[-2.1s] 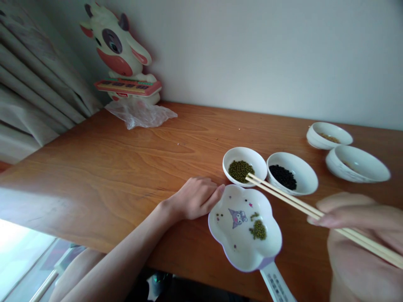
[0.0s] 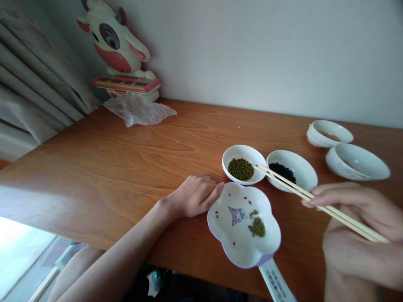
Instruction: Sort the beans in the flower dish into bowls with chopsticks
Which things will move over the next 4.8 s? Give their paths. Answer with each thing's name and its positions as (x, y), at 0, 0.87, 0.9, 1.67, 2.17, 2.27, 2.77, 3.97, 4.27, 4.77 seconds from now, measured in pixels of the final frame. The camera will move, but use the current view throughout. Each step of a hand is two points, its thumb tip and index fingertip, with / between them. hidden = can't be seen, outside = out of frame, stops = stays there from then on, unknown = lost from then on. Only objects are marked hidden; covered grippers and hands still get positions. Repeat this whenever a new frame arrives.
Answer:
pair of wooden chopsticks: (318, 204) (299, 247) (298, 247) (325, 230) (340, 220) (342, 230) (389, 251) outside outside outside
left hand: (224, 188)/(213, 200) (224, 188)/(212, 200) (224, 188)/(212, 200) (224, 188)/(212, 200) (223, 189)/(211, 202) (224, 194)/(209, 205) (221, 201)/(209, 205) (222, 187)/(212, 197) stops
right hand: outside/(303, 216) (278, 217)/(253, 239) (277, 218)/(252, 239) unknown

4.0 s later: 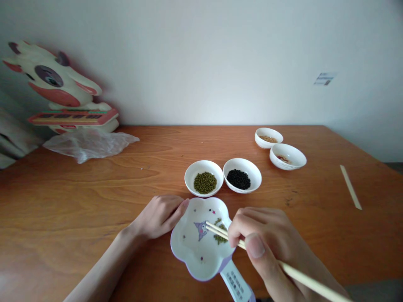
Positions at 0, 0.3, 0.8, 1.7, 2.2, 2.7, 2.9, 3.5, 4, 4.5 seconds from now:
pair of wooden chopsticks: (272, 261) (278, 257) (287, 233) (280, 231) (271, 228) (288, 234) (290, 233) (290, 229) (282, 230) (283, 230)
flower-shaped dish with handle: (203, 237) (203, 237) (203, 237) (210, 241) (212, 243) (210, 243) (210, 245) (212, 238) stops
left hand: (186, 204)/(179, 217) (187, 204)/(178, 217) (187, 206)/(178, 218) (182, 223)/(173, 228) (187, 222)/(173, 228) (191, 214)/(179, 223) (189, 218)/(178, 228) (188, 217)/(177, 230) (186, 208)/(177, 222) (189, 210)/(180, 223)
right hand: (241, 236)/(237, 257) (261, 239)/(250, 254) (262, 211)/(256, 235) (259, 210)/(252, 231) (251, 208)/(243, 227) (267, 212)/(253, 231) (272, 211)/(259, 230) (274, 208)/(258, 223) (275, 214)/(259, 234) (270, 210)/(257, 233)

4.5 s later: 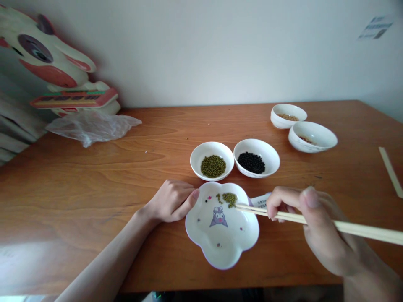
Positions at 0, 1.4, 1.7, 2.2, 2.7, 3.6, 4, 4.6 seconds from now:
pair of wooden chopsticks: (318, 222) hidden (301, 195) (315, 227) (314, 222) stops

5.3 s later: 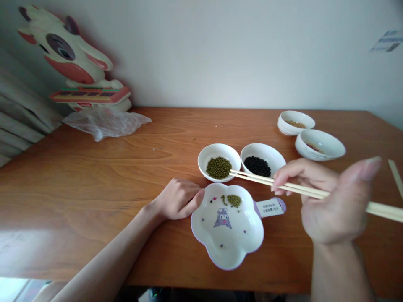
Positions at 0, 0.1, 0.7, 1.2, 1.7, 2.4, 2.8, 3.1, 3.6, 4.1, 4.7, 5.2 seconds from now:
pair of wooden chopsticks: (316, 193) (316, 202) (329, 231) (325, 228) (322, 210) (314, 196) (318, 220) (319, 230) (319, 227) (323, 215) (302, 192) (314, 229)
right hand: (365, 159)/(279, 190) (372, 172)/(286, 203) (337, 205)/(285, 233) (322, 201)/(280, 232) (378, 181)/(284, 208) (336, 166)/(269, 191) (358, 198)/(290, 223) (325, 205)/(280, 232) (318, 200)/(276, 229) (373, 193)/(288, 217) (316, 161)/(259, 193) (347, 217)/(283, 229)

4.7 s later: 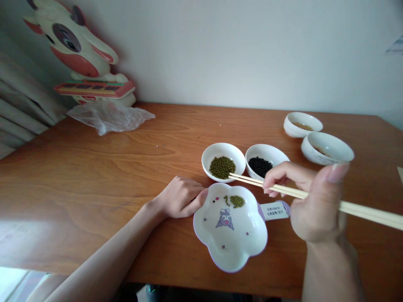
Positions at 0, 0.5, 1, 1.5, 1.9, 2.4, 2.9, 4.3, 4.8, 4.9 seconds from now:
pair of wooden chopsticks: (315, 198) (326, 237) (331, 237) (331, 236) (333, 235) (335, 208) (324, 206) (327, 233) stops
right hand: (334, 166)/(266, 196) (366, 227)/(289, 234) (337, 215)/(283, 232) (349, 217)/(285, 232) (333, 208)/(286, 234) (368, 178)/(281, 201) (360, 181)/(278, 199) (317, 206)/(278, 233) stops

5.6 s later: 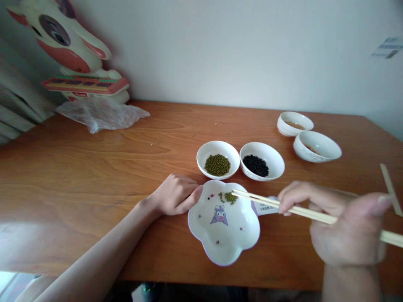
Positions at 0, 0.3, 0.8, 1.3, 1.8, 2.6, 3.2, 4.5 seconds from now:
pair of wooden chopsticks: (317, 216) (313, 193) (303, 218) (307, 219) (307, 219) (302, 189) (309, 226) (302, 224)
right hand: (373, 200)/(282, 218) (334, 161)/(265, 190) (361, 207)/(275, 220) (308, 196)/(263, 220) (302, 194)/(264, 222) (310, 157)/(257, 187) (337, 205)/(276, 227) (294, 197)/(258, 221)

